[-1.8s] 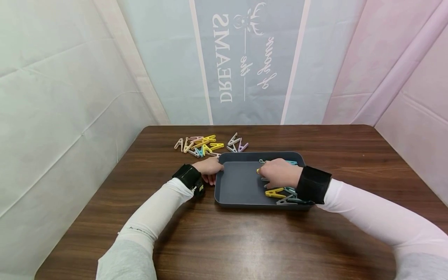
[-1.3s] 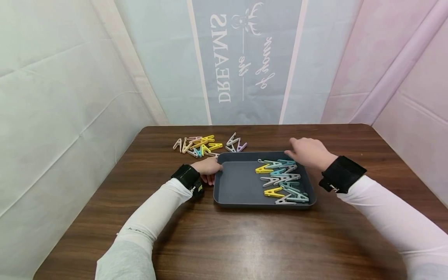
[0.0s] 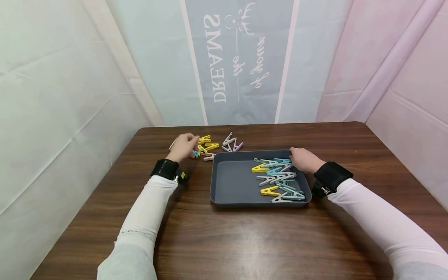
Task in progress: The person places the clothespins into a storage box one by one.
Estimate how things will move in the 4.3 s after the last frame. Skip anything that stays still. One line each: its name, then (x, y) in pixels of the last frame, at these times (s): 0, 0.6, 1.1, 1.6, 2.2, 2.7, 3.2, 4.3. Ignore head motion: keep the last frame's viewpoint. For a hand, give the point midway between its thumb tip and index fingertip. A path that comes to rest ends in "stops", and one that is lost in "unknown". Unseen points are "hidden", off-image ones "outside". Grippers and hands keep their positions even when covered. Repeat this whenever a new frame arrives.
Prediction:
pale beige clothespin: (174, 144) (175, 145) (175, 144) (187, 130) (231, 161) (230, 165) stops
left hand: (201, 142) (169, 141) (171, 151) (186, 134) (228, 163) (226, 169) (225, 169) (185, 146)

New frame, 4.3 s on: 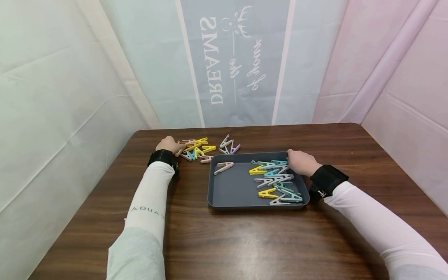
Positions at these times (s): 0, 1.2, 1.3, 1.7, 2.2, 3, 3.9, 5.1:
peach clothespin: (180, 150) (188, 132) (196, 131) (227, 145) (224, 174) stops
left hand: (182, 148) (193, 136) (200, 135) (228, 153) (229, 176) (229, 173) (188, 146) (185, 159)

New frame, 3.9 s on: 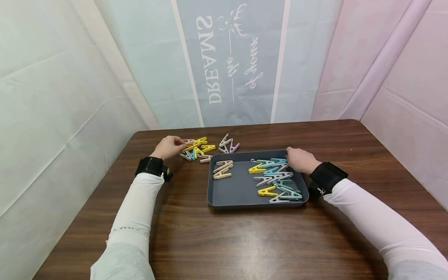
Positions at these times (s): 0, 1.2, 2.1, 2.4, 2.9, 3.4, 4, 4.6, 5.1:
gray-green clothespin: (186, 156) (185, 158) (217, 163) (226, 177) (225, 181) stops
left hand: (187, 146) (184, 159) (217, 167) (226, 182) (222, 185) (223, 176) (205, 157) (209, 161) (207, 157)

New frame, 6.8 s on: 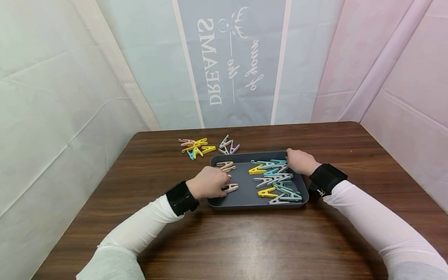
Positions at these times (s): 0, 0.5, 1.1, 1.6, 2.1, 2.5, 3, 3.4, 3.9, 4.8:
turquoise clothespin: (191, 155) (191, 155) (191, 155) (191, 155) (190, 156) (189, 156) (190, 152) (203, 147) (229, 176) (227, 198)
left hand: (226, 192) (228, 186) (198, 152) (190, 150) (190, 154) (188, 157) (191, 152) (205, 150) (229, 180) (226, 202)

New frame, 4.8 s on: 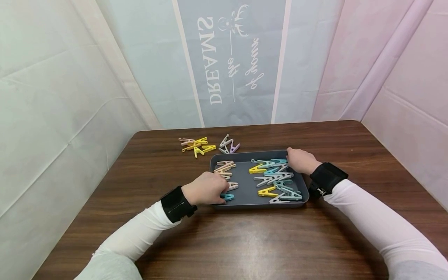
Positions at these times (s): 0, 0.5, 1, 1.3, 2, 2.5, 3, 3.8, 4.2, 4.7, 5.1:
light yellow clothespin: (198, 151) (198, 151) (198, 150) (197, 150) (197, 149) (196, 146) (218, 141) (245, 162) (248, 163) (251, 164) (255, 165)
left hand: (226, 201) (228, 196) (208, 151) (203, 149) (199, 149) (195, 150) (218, 146) (243, 165) (245, 165) (248, 166) (253, 166)

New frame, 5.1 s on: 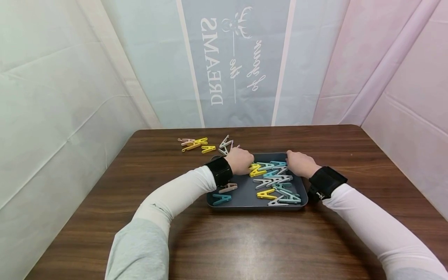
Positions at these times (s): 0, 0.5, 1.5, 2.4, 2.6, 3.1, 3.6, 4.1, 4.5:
yellow clothespin: (209, 149) (209, 149) (209, 148) (210, 145) (215, 143) (237, 158) (242, 166) (243, 168) (245, 170)
left hand: (252, 168) (248, 159) (210, 147) (210, 149) (216, 147) (236, 162) (239, 170) (241, 173) (244, 174)

